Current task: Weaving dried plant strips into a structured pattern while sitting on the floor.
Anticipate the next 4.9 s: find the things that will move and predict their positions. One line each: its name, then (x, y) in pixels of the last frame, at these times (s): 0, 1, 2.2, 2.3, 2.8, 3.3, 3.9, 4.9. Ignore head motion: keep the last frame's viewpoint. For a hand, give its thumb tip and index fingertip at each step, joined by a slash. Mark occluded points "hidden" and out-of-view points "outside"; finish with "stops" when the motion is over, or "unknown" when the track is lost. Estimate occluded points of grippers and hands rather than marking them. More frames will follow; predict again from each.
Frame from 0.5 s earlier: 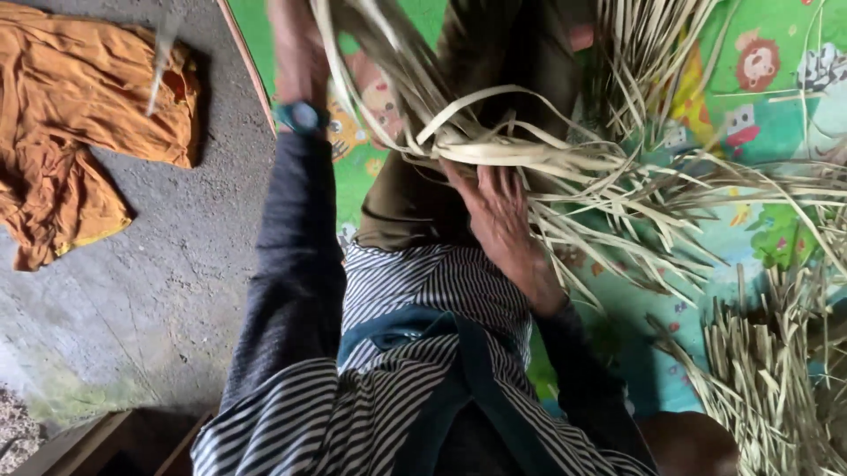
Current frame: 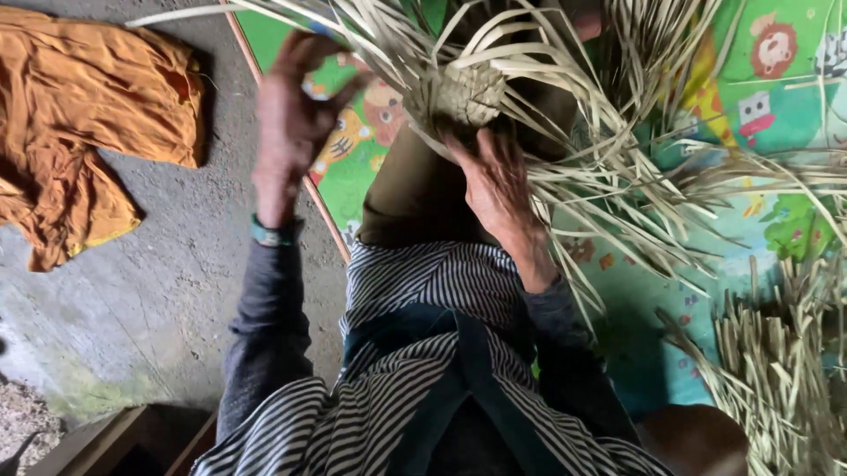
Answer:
partly woven bundle of dried plant strips: (466, 98) (475, 102) (444, 108) (443, 108) (444, 111) (432, 108) (421, 103) (451, 115)
left hand: (379, 89)/(351, 55) (448, 91)/(465, 66) (485, 154)/(505, 126) (483, 155)/(504, 125) (499, 183)/(531, 154) (367, 139)/(352, 128) (411, 92)/(411, 92) (416, 81)/(411, 100)
right hand: (476, 171)/(443, 128) (503, 119)/(522, 116) (529, 201)/(549, 136) (545, 208)/(567, 144) (498, 154)/(515, 99) (429, 67)/(440, 61) (437, 90)/(431, 83) (560, 141)/(553, 152)

